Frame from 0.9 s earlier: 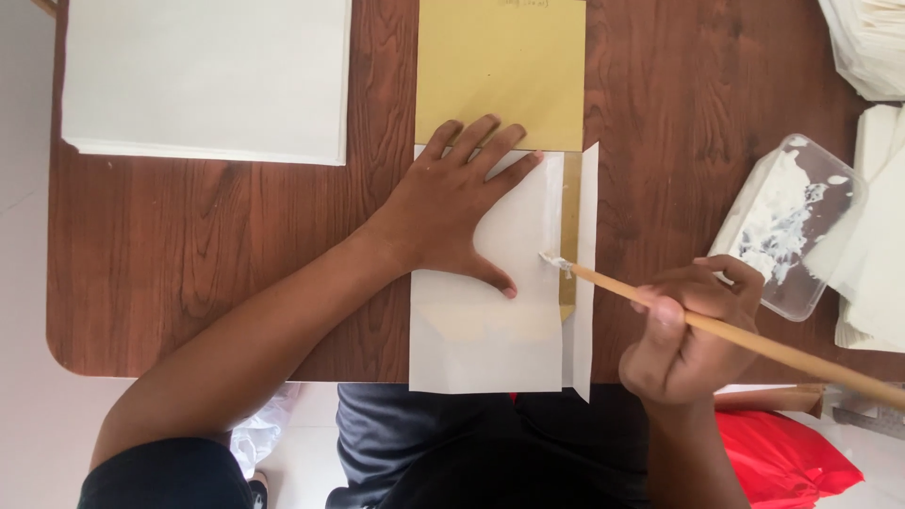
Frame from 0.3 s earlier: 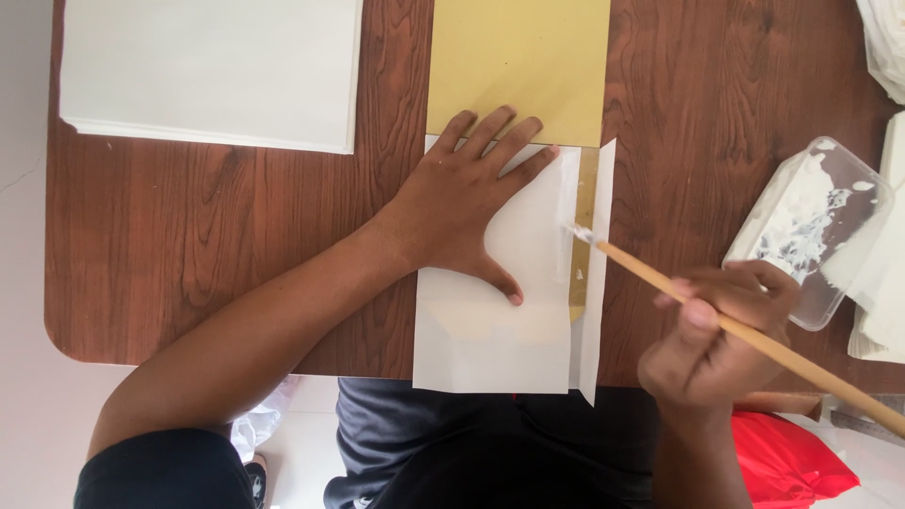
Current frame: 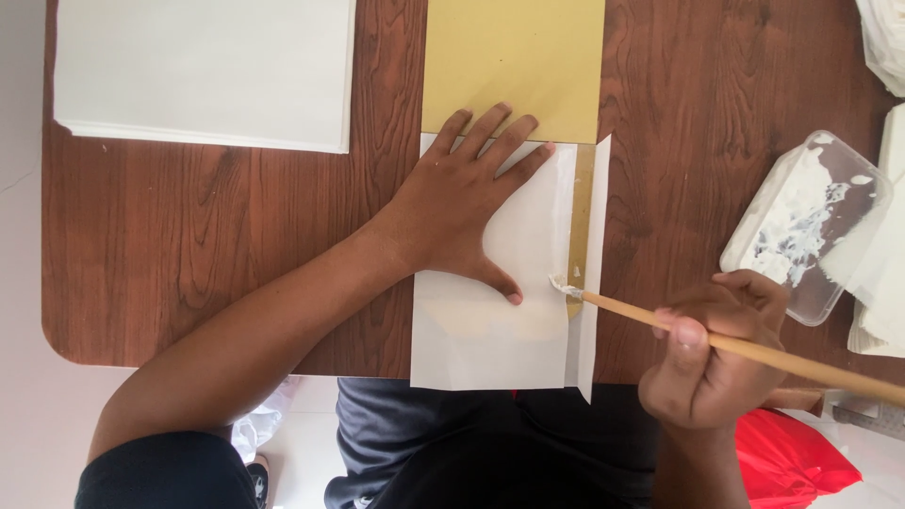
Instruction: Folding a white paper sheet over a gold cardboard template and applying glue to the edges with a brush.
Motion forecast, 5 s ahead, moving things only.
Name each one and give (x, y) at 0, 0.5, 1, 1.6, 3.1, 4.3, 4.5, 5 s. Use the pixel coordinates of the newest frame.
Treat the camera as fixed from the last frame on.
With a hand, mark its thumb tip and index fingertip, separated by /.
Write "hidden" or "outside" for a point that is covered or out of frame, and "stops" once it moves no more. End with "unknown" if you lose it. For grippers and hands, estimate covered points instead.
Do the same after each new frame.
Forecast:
wooden glue brush: (742, 348) (747, 357) (742, 323) (744, 345) (744, 326) (748, 344) (746, 349) (754, 386)
left hand: (520, 310)/(548, 146) (519, 310)/(549, 145) (520, 310)/(549, 145) (521, 308)/(551, 146) (545, 311)/(558, 142) (548, 306)/(554, 138) (556, 231)/(556, 141) (535, 327)/(554, 137)
right hand: (694, 313)/(664, 316) (693, 328)/(675, 323) (725, 306)/(698, 314) (725, 321)/(695, 318) (678, 262)/(676, 243) (685, 279)/(680, 264) (674, 279)/(660, 267) (695, 341)/(684, 320)

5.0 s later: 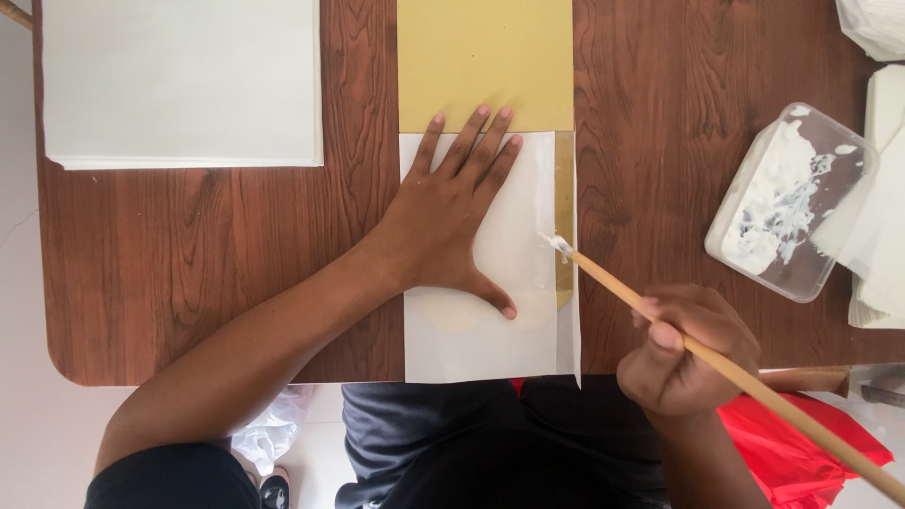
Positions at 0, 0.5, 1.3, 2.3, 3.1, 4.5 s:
wooden glue brush: (724, 366) (724, 378) (727, 326) (639, 453) (735, 351) (701, 449)
right hand: (662, 324)/(655, 304) (670, 348)/(656, 335) (681, 314)/(654, 320) (607, 428)/(610, 403) (678, 343)/(650, 346) (658, 414)/(653, 393)

